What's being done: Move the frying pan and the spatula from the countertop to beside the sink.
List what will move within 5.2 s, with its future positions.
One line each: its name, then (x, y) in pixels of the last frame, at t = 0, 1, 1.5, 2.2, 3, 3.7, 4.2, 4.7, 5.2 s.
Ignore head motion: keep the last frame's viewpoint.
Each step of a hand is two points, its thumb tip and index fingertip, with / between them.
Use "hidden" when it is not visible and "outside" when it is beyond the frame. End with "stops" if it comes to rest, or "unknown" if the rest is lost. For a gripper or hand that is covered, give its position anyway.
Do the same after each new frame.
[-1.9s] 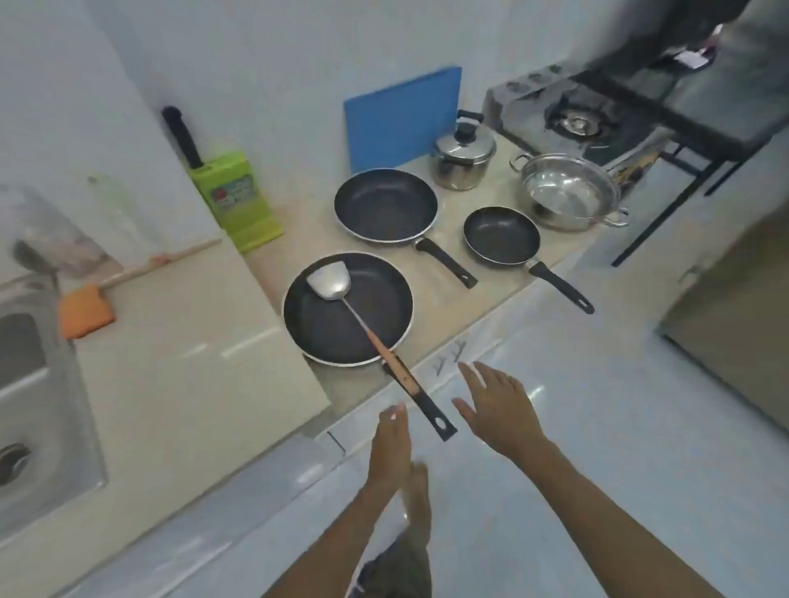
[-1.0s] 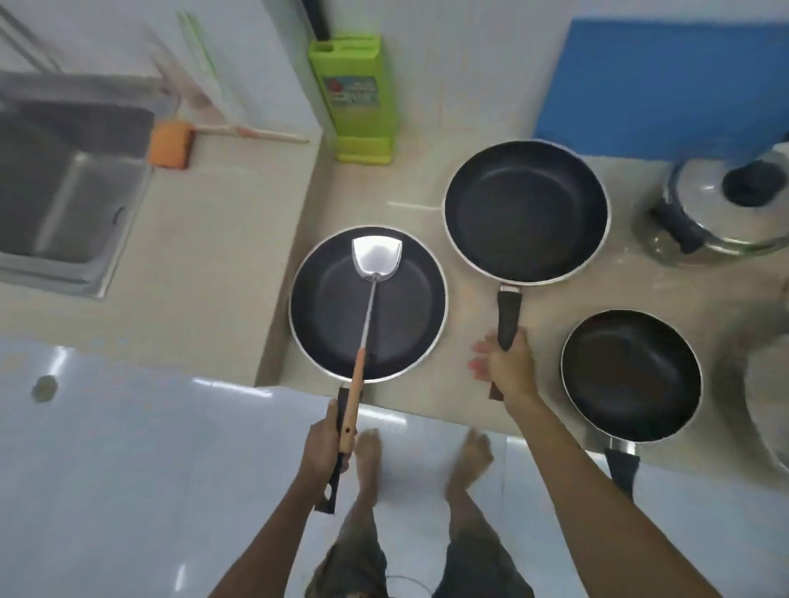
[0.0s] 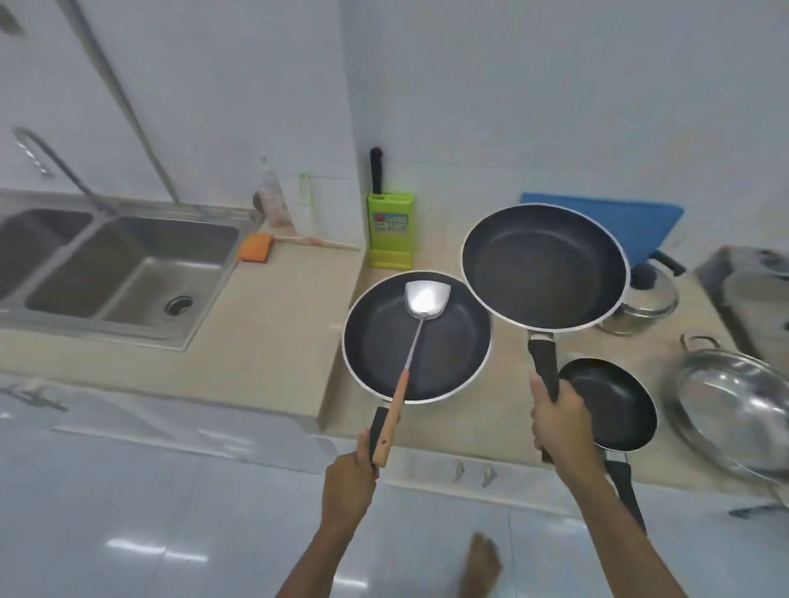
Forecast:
large black frying pan: (417, 338) outside outside outside outside outside outside outside outside
metal spatula with wooden handle: (408, 364) outside outside outside outside outside outside outside outside
large black frying pan: (545, 268) outside outside outside outside outside outside outside outside
left hand: (365, 432)/(376, 480) outside outside outside outside outside outside outside outside
right hand: (535, 376)/(534, 396) (93, 350)/(97, 374) outside outside outside outside outside outside outside

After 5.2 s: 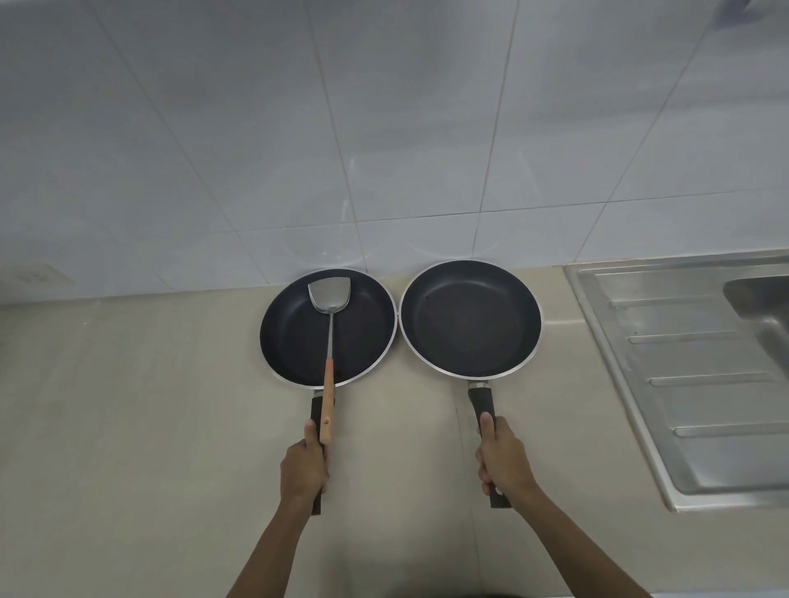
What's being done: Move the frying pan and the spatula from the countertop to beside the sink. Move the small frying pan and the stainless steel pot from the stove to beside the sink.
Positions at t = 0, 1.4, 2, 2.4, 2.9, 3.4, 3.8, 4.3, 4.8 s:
large black frying pan: (328, 328) (579, 352) stops
left hand: (308, 423)/(326, 463) outside outside outside outside outside outside outside outside
right hand: (486, 413)/(482, 441) outside outside outside outside outside outside outside outside

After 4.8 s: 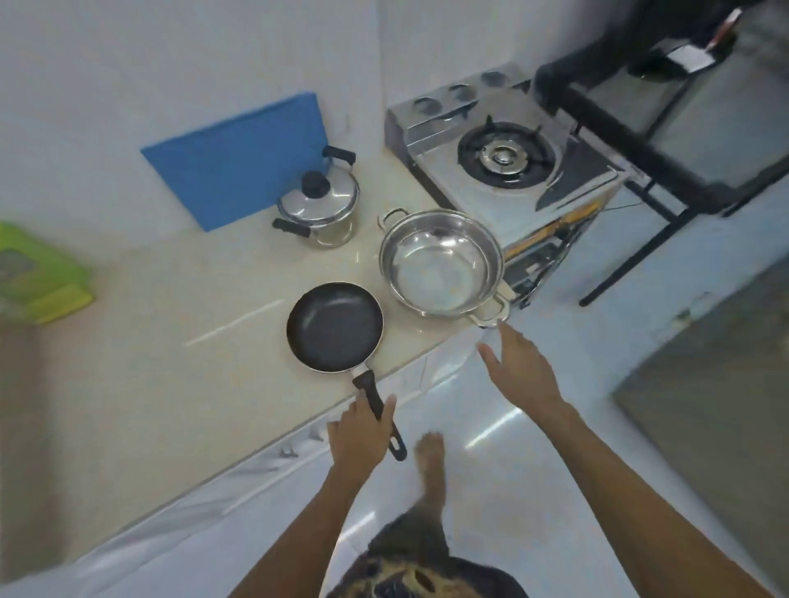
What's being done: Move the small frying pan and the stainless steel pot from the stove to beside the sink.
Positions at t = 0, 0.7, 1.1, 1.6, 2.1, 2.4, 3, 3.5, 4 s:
small black frying pan: (335, 327) (336, 322) (342, 327) (267, 420) outside outside outside hidden outside
shallow stainless steel pot: (441, 264) (443, 260) (439, 257) (384, 303) (111, 449) outside outside outside outside
left hand: (391, 396)/(365, 395) (382, 370)/(396, 394) (397, 366)/(419, 392) (341, 466)/(367, 499) outside outside outside unknown
right hand: (483, 346)/(500, 327) (481, 292)/(480, 292) (484, 287)/(480, 288) (440, 327)/(441, 325) (204, 464)/(210, 469) outside outside outside outside

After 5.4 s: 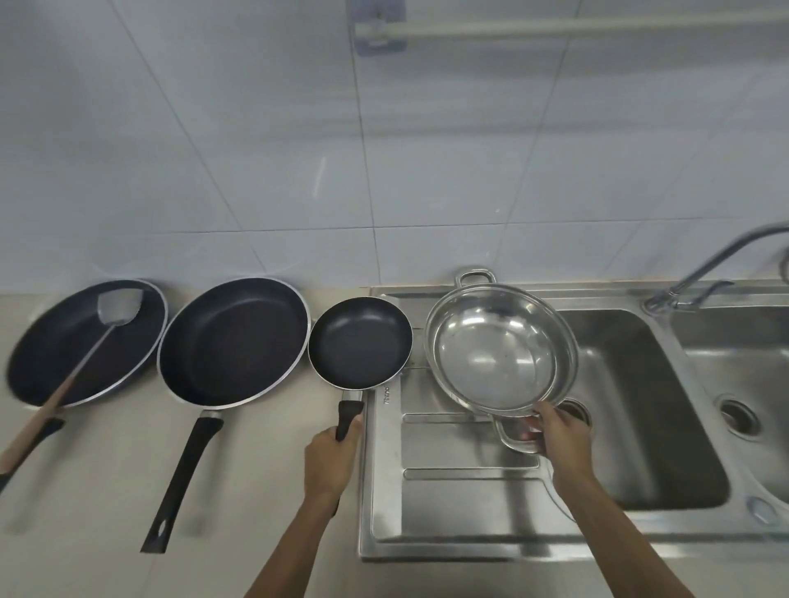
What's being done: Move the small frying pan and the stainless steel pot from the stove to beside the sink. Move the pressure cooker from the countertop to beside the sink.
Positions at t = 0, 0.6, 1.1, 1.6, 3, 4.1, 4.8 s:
shallow stainless steel pot: (501, 350) (490, 350) (483, 351) (483, 350) (499, 356) stops
left hand: (357, 415)/(350, 454) (358, 396)/(353, 432) (358, 406)/(352, 438) (356, 429)/(349, 455) outside outside outside
right hand: (533, 407)/(527, 413) (519, 407)/(512, 419) (509, 405)/(501, 422) (504, 405)/(499, 419) outside outside outside

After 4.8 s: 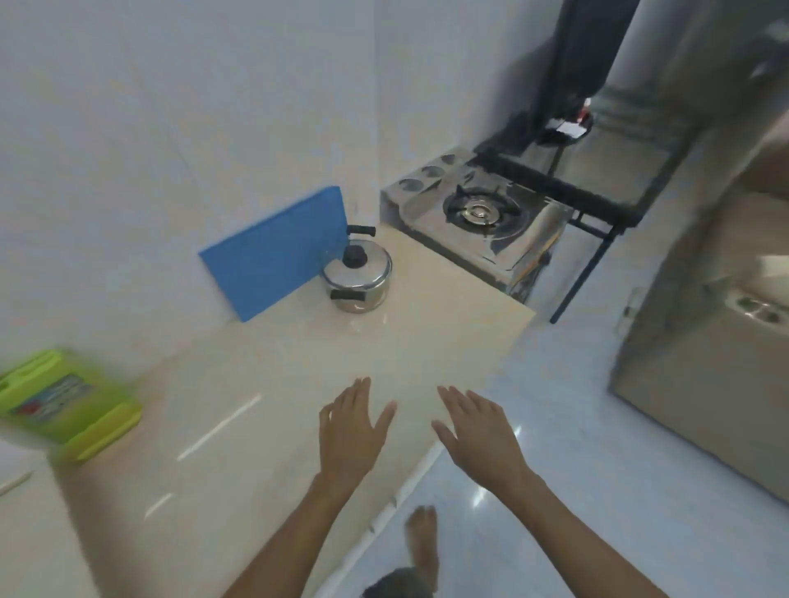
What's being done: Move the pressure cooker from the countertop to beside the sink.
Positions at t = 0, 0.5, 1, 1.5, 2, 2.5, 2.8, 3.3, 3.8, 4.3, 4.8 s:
lidded steel pressure cooker: (357, 274) (357, 274) (355, 274) (358, 283) (369, 366) outside outside hidden hidden hidden hidden
left hand: (391, 404)/(365, 384) (368, 295)/(339, 297) (352, 290)/(335, 298) (356, 299)/(349, 309) (369, 384)/(359, 410) outside unknown
right hand: (435, 422)/(441, 387) (406, 275)/(402, 260) (373, 225)/(371, 226) (374, 236)/(374, 239) (381, 313)/(386, 303) (259, 592)/(269, 542) outside unknown

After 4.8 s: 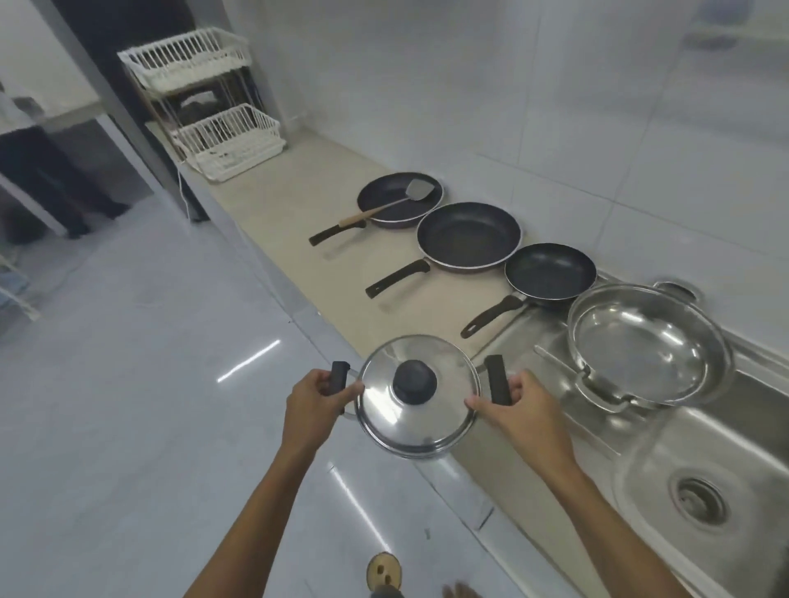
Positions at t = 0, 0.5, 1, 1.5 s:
lidded steel pressure cooker: (417, 396) (403, 301) (413, 288) (418, 290)
left hand: (363, 383)/(342, 383) (376, 280)/(367, 277) (394, 267)/(387, 263) (398, 268)/(392, 264)
right hand: (465, 400)/(499, 395) (427, 316)/(455, 327) (431, 306)/(453, 320) (436, 309)/(457, 322)

